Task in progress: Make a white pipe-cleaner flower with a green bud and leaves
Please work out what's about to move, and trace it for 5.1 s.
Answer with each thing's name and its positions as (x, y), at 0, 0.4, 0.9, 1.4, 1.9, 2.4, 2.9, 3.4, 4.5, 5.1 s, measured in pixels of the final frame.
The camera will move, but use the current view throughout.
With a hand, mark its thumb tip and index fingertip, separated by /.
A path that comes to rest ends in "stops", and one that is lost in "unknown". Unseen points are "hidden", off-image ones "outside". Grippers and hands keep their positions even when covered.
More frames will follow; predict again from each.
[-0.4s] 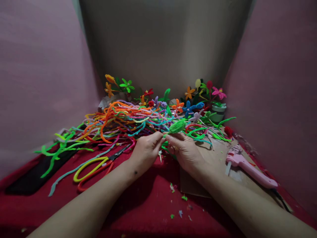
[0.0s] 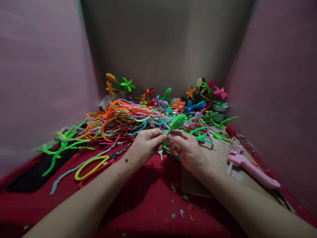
left hand: (169, 137)/(164, 145) (167, 137)/(167, 143) (167, 133)/(168, 145) (165, 134)/(164, 133) (159, 138)/(160, 136) (160, 133)/(160, 133) (164, 130)/(161, 134) (164, 132)/(159, 136) (167, 137)/(165, 141) (166, 142)/(166, 147)

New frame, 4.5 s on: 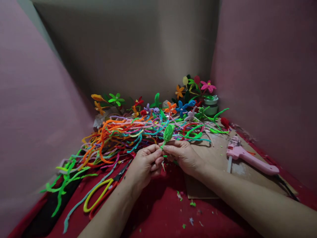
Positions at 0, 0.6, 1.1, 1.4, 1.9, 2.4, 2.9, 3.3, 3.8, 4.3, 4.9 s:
green pipe-cleaner bud on a stem: (168, 134) (170, 136) (170, 134) (170, 134) (170, 135) (169, 133) (168, 132) (174, 126) (175, 125) (177, 124) (171, 129)
left hand: (163, 150)/(162, 155) (163, 154)/(165, 159) (164, 151)/(164, 157) (165, 151)/(166, 158) (163, 151)/(164, 158) (162, 150)/(163, 156) (162, 151)/(166, 157) (172, 175)/(169, 176) (177, 165)/(174, 156) outside (179, 197)/(171, 201)
right hand: (164, 148)/(162, 151) (164, 148)/(161, 147) (165, 149)/(162, 151) (165, 149)/(164, 151) (164, 148)/(163, 150) (166, 147)/(166, 152) (166, 148)/(167, 154) (173, 138)/(176, 142) (175, 137)/(176, 140) (175, 135)/(178, 138) (168, 142)/(171, 145)

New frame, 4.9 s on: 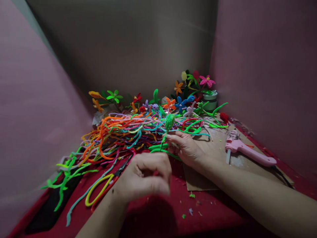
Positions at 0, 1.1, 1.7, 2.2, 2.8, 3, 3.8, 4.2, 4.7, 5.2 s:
green pipe-cleaner bud on a stem: (169, 124) (167, 125) (167, 125) (167, 126) (167, 126) (165, 128) (167, 129) stops
left hand: (177, 188)/(169, 191) (175, 188)/(178, 193) (172, 183)/(183, 174) (172, 227)/(180, 220) (163, 150)/(158, 140) (166, 149)/(162, 145) (161, 146)/(160, 152) (160, 151)/(162, 151) (161, 146)/(161, 154) (165, 152)/(164, 154)
right hand: (166, 137)/(169, 139) (166, 138)/(170, 142) (165, 139)/(171, 143) (165, 139)/(170, 143) (165, 139)/(165, 142) (164, 143)/(162, 145) (163, 145)/(158, 144) (162, 144)/(160, 144) (162, 145)/(157, 144) (163, 145)/(160, 143)

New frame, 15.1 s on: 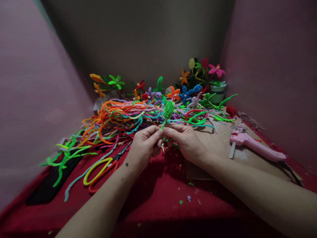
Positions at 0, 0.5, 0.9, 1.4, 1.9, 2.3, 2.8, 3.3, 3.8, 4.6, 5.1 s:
green pipe-cleaner bud on a stem: (168, 111) (171, 113) (173, 114) (173, 115) (172, 113) (174, 112) (174, 114) (174, 114) (172, 111) (175, 115) (173, 115)

